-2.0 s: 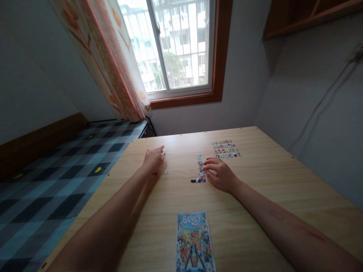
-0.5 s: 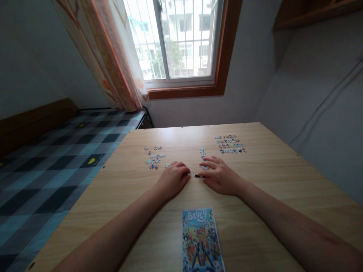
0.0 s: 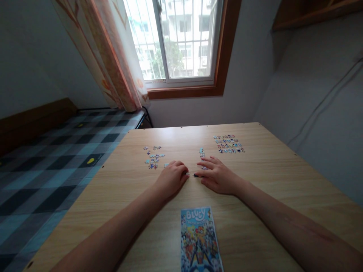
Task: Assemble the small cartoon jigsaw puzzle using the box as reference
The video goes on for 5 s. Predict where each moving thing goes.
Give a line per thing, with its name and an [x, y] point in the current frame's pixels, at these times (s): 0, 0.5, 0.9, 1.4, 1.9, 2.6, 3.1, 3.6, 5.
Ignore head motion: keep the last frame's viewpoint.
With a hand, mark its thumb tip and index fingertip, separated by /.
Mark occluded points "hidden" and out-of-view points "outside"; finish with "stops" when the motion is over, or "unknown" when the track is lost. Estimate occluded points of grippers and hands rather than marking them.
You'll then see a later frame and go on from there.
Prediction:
left hand: [188, 175]/[188, 175] [192, 176]/[192, 175] [191, 176]/[192, 175] [191, 177]/[193, 175] [191, 177]/[193, 176] [192, 177]/[194, 180] [193, 176]/[195, 178] [189, 169]/[186, 173] [185, 176]/[181, 182]
right hand: [203, 181]/[195, 176] [202, 181]/[195, 178] [201, 181]/[194, 178] [208, 165]/[202, 164] [208, 166]/[203, 166] [209, 166]/[203, 168] [210, 166]/[205, 168] [211, 165]/[209, 169] [215, 163]/[226, 171]

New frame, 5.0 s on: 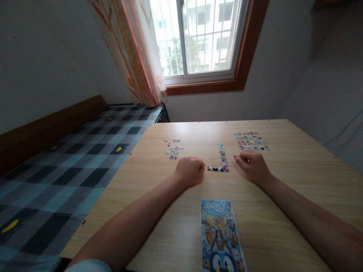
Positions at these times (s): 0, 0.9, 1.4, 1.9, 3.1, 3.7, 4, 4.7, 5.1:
blue and white puzzle edge piece: hidden hidden hidden hidden hidden [163, 147] [169, 151] [186, 163] [198, 171]
left hand: [203, 167]/[199, 173] [162, 140]/[166, 142] [158, 145]/[162, 146] [161, 148]/[164, 150] [158, 150]/[160, 148] [161, 147]/[165, 146] [152, 156]/[150, 156] [196, 169]/[198, 166] [194, 169]/[194, 174]
right hand: [235, 157]/[247, 166] [235, 156]/[246, 165] [235, 156]/[247, 165] [235, 156]/[246, 165] [235, 156]/[247, 165] [235, 155]/[246, 165] [235, 155]/[247, 164] [221, 172]/[219, 172] [217, 178]/[209, 169]

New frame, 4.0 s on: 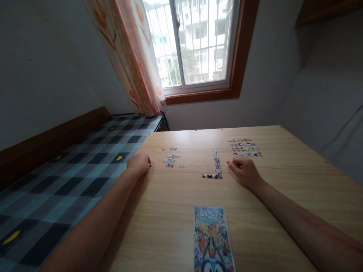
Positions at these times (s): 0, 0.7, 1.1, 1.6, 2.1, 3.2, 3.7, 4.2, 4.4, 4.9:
blue and white puzzle edge piece: [167, 160] [182, 170] [194, 178] [198, 179] [202, 176] stops
left hand: [150, 165]/[149, 165] [191, 176]/[194, 173] [190, 176]/[190, 181] [195, 178]/[195, 179] [202, 176]/[200, 176] [202, 176]/[204, 176] [197, 174]/[199, 176] stops
right hand: [228, 162]/[240, 171] [215, 180]/[213, 179] [212, 186]/[205, 176] [214, 185]/[207, 178] [214, 185]/[206, 178] [216, 176]/[209, 166] [224, 167]/[218, 163] [223, 168]/[216, 161] stops

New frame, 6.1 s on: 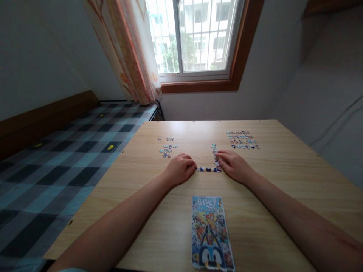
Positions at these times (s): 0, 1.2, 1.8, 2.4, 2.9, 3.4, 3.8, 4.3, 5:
pale blue puzzle piece: hidden hidden [160, 150] [162, 159] [163, 168] [170, 170] [170, 170] [171, 169] [208, 144]
left hand: [196, 166]/[195, 169] [195, 161]/[195, 165] [156, 146]/[161, 144] [145, 157]/[143, 158] [160, 168]/[162, 169] [165, 162]/[169, 165] [165, 168]/[169, 169] [167, 170]/[170, 171] [206, 141]/[207, 142]
right hand: [219, 160]/[214, 156] [215, 149]/[213, 143] [216, 146]/[213, 141] [216, 146]/[213, 143] [216, 146]/[212, 145] [217, 146]/[213, 145] [216, 146]/[212, 146] [218, 146]/[214, 144] [216, 148]/[212, 146]

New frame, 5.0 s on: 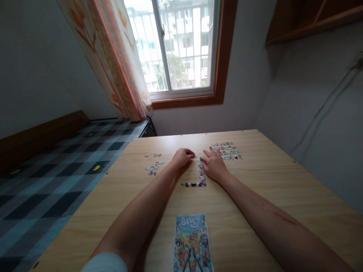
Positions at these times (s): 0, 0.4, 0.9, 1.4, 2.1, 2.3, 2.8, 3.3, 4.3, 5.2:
light blue puzzle piece: hidden hidden hidden hidden [167, 172] [170, 170] [179, 166] [186, 162] [192, 158] [192, 159]
left hand: [194, 156]/[195, 156] [196, 156]/[197, 156] [195, 156]/[196, 156] [187, 149]/[188, 150] [164, 173]/[167, 172] [165, 175]/[167, 173] [168, 174]/[170, 173] [184, 164]/[186, 162] [191, 158]/[192, 157] [190, 154]/[190, 156]

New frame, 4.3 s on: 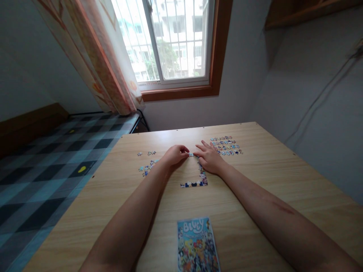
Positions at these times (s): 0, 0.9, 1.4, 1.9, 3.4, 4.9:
left hand: [189, 155]/[189, 153] [187, 151]/[187, 152] [168, 125]/[172, 128] [152, 157]/[153, 154] [182, 157]/[184, 157] [183, 155]/[186, 154]

